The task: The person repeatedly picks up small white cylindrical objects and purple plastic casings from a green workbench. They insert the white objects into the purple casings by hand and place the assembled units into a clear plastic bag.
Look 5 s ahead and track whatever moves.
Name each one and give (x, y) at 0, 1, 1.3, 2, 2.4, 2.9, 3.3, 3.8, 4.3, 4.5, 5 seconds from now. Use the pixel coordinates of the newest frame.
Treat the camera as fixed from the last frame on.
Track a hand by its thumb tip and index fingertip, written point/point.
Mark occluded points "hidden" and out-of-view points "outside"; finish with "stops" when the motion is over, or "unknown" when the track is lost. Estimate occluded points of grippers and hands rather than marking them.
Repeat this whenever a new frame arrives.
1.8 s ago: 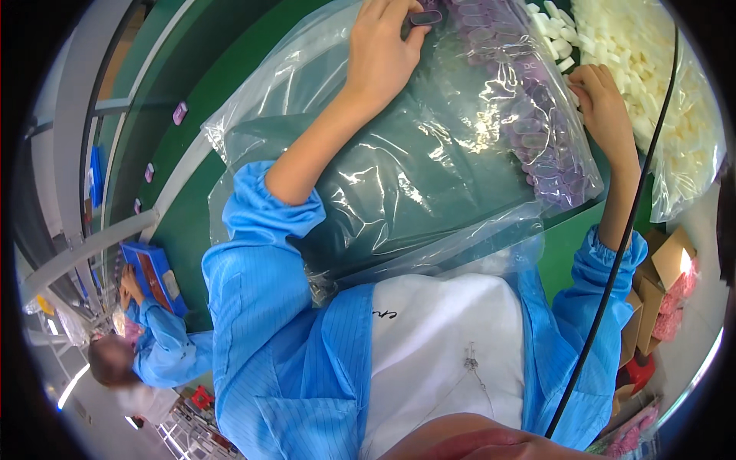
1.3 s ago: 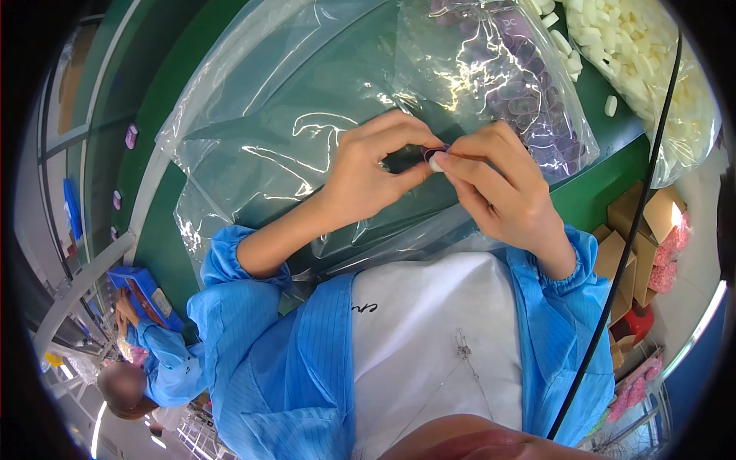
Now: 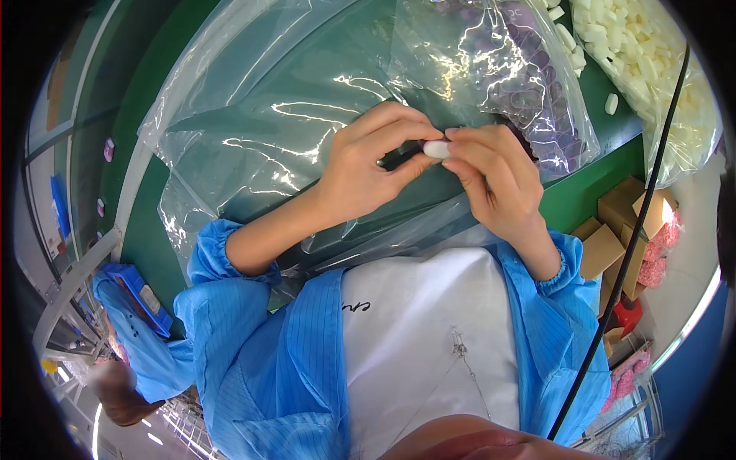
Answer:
purple plastic casing: (435, 146) (443, 147) (174, 48) (117, 122) stops
purple plastic casing: hidden hidden hidden hidden hidden (389, 0) (419, 179) (422, 187) (415, 191) stops
purple plastic casing: hidden hidden hidden hidden hidden outside (420, 159) stops
purple plastic casing: hidden hidden hidden hidden hidden outside (428, 141) (419, 136) stops
purple plastic casing: hidden hidden hidden hidden hidden outside (409, 117) stops
purple plastic casing: hidden hidden hidden hidden hidden (351, 1) (386, 146) (384, 160) stops
purple plastic casing: hidden hidden hidden hidden hidden outside (367, 48) (374, 137) stops
small white insert: (437, 149) (434, 149) (168, 53) hidden hidden hidden hidden hidden hidden hidden hidden
small white insert: hidden hidden hidden (593, 64) (581, 83) (586, 92) (462, 164) (460, 155) (418, 189) stops
left hand: (431, 154)/(435, 133) (423, 155)/(430, 132) (166, 72)/(160, 51) (368, 43)/(359, 10) outside (390, 7)/outside (431, 178)/(432, 123) (410, 191)/(410, 174) (412, 194)/(414, 175) stops
right hand: (445, 161)/(447, 146) (437, 172)/(439, 147) (583, 114)/(593, 94) (587, 71)/(599, 57) (572, 90)/(586, 74) (576, 99)/(591, 82) (474, 172)/(476, 154) (478, 172)/(467, 152) (440, 208)/(434, 186) (440, 211)/(430, 187) (448, 205)/(441, 186)

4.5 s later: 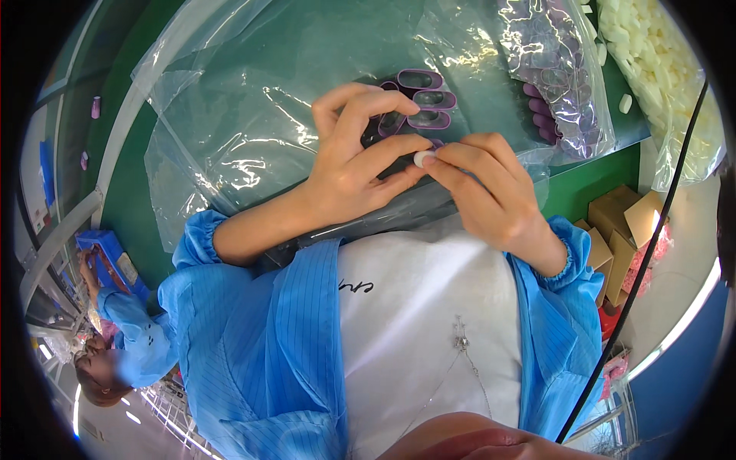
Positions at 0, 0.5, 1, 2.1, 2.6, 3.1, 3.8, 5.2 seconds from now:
purple plastic casing: (425, 154) (427, 156) (430, 156) (136, 31) (86, 109) stops
purple plastic casing: (429, 118) (429, 118) (429, 118) (429, 118) (429, 118) (392, 122) (400, 107) (415, 119)
small white insert: (626, 103) (626, 103) (626, 103) (635, 114) (654, 123) (391, 132) (401, 115) (411, 128)
left hand: (416, 164)/(422, 143) (417, 166)/(423, 144) (415, 165)/(421, 146) (126, 39)/(124, 28) (272, 62)/(244, 38) (380, 139)/(385, 123) (395, 125)/(397, 101) (401, 137)/(400, 115)
right hand: (445, 184)/(440, 155) (455, 178)/(451, 155) (446, 177)/(430, 153) (621, 95)/(635, 104) (635, 117)/(647, 119) (420, 161)/(410, 130) (430, 146)/(420, 109) (425, 152)/(420, 117)

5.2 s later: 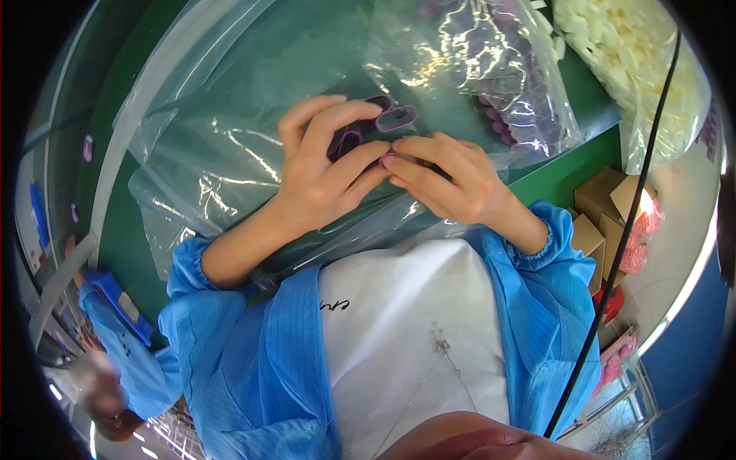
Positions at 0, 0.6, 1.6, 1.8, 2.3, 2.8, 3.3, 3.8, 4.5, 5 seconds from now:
purple plastic casing: (390, 159) (107, 75) (97, 97) stops
purple plastic casing: (396, 118) (396, 118) (411, 156) (407, 156) (410, 164) (415, 156) (412, 156) (421, 161) (426, 167) (111, 70)
small white insert: hidden (545, 43) (415, 166) (410, 162) (412, 171) (412, 159) (412, 161) (418, 163) hidden hidden
left hand: (381, 168)/(377, 148) (104, 78)/(97, 69) (405, 168)/(439, 117) (407, 170)/(448, 104) (415, 167)/(453, 104) (406, 172)/(423, 136) (408, 171)/(430, 130) (419, 174)/(430, 132) (417, 174)/(432, 142) (110, 59)/(116, 50)
right hand: (404, 181)/(396, 151) (541, 47)/(542, 35) (431, 180)/(435, 164) (430, 181)/(426, 158) (433, 182)/(427, 158) (430, 177)/(429, 151) (430, 176)/(429, 154) (432, 174)/(438, 155) (434, 181)/(437, 162) (560, 40)/(560, 28)

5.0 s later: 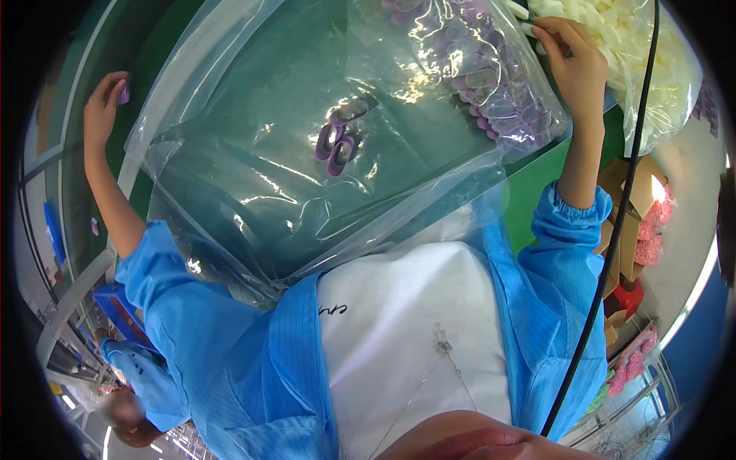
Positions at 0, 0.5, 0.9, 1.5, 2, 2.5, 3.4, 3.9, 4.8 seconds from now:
purple plastic casing: (123, 93) (97, 170) stops
purple plastic casing: (348, 113) (348, 113) (374, 129) (364, 133) (370, 134) (378, 135) (194, 57) (123, 104) (115, 135)
purple plastic casing: (340, 156) (340, 156) (340, 156) (340, 156) (340, 156) (340, 156) (340, 156) (340, 156) (375, 162)
small white insert: (529, 30) (567, 31) (389, 134) (373, 133) (381, 135) (393, 134) (187, 48) hidden hidden
small white insert: hidden (540, 50) (540, 50) (540, 50) (540, 50) (540, 50) (540, 50) (493, 83) (387, 170)
left hand: (121, 83)/(126, 75) (295, 101)/(274, 53) (379, 139)/(377, 118) (383, 143)/(380, 120) (389, 144)/(388, 119) (386, 148)/(390, 123) (192, 67)/(187, 47) (117, 95)/(108, 83) (382, 177)/(375, 138)
right hand: (540, 31)/(538, 19) (551, 41)/(560, 30) (406, 141)/(401, 128) (400, 146)/(384, 127) (402, 142)/(398, 125) (393, 156)/(385, 134) (489, 82)/(499, 68) (537, 48)/(548, 45) (410, 179)/(396, 160)

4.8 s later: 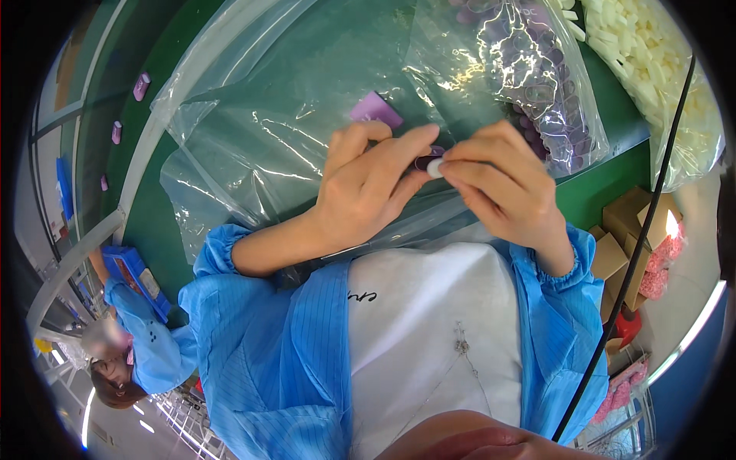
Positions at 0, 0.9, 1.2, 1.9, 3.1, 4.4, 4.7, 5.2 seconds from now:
purple plastic casing: (428, 159) (433, 153) (441, 158) (155, 59) (110, 135) stops
purple plastic casing: (376, 112) (376, 112) (376, 112) (376, 112) (432, 124) (437, 132) (381, 88) (140, 49)
small white insert: hidden hidden hidden (575, 29) (430, 131) (439, 136) (367, 97) hidden
left hand: (424, 173)/(429, 133) (436, 175)/(440, 141) (435, 177)/(441, 148) (148, 48)/(154, 33) (438, 141)/(449, 100) (438, 142)/(448, 107) (369, 96)/(357, 66) (154, 22)/(156, 5)
right hand: (456, 180)/(449, 159) (463, 182)/(458, 157) (461, 179)/(464, 168) (579, 37)/(581, 28) (447, 152)/(444, 130) (455, 160)/(445, 134) (504, 145)/(510, 122) (558, 15)/(559, 9)

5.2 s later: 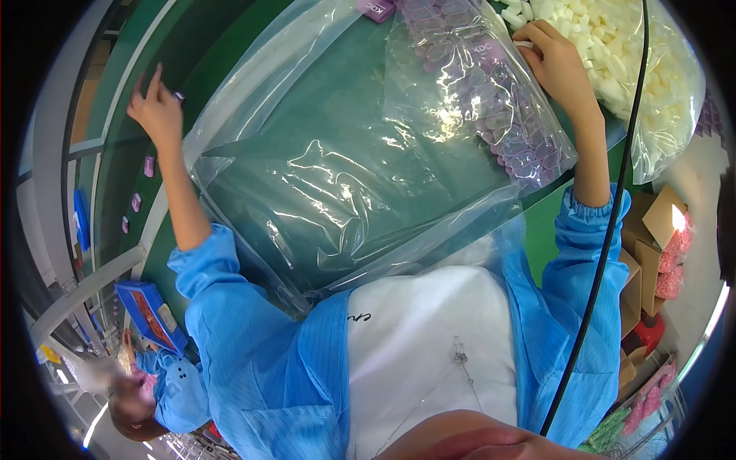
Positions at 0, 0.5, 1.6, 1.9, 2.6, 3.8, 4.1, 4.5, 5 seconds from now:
purple plastic casing: (375, 8) (367, 3) (393, 163) (386, 163) (386, 162) (398, 166) (194, 70) (167, 92) (167, 94)
small white insert: (521, 43) (544, 88) (400, 172) (393, 164) (397, 164) (405, 168) hidden hidden hidden
small white insert: hidden hidden hidden hidden hidden hidden hidden (510, 19) (513, 63)
left hand: (173, 76)/(173, 61) (362, 10)/outside (407, 176)/(407, 149) (409, 175)/(407, 148) (405, 174)/(408, 150) (411, 181)/(408, 153) (192, 67)/(189, 46) (165, 73)/(156, 68) (445, 61)/outside
right hand: (519, 42)/(519, 36) (525, 91)/(535, 77) (415, 185)/(410, 172) (412, 179)/(403, 163) (423, 186)/(406, 162) (430, 183)/(415, 166) (528, 50)/(526, 40) (513, 22)/(520, 22) (514, 67)/(520, 57)

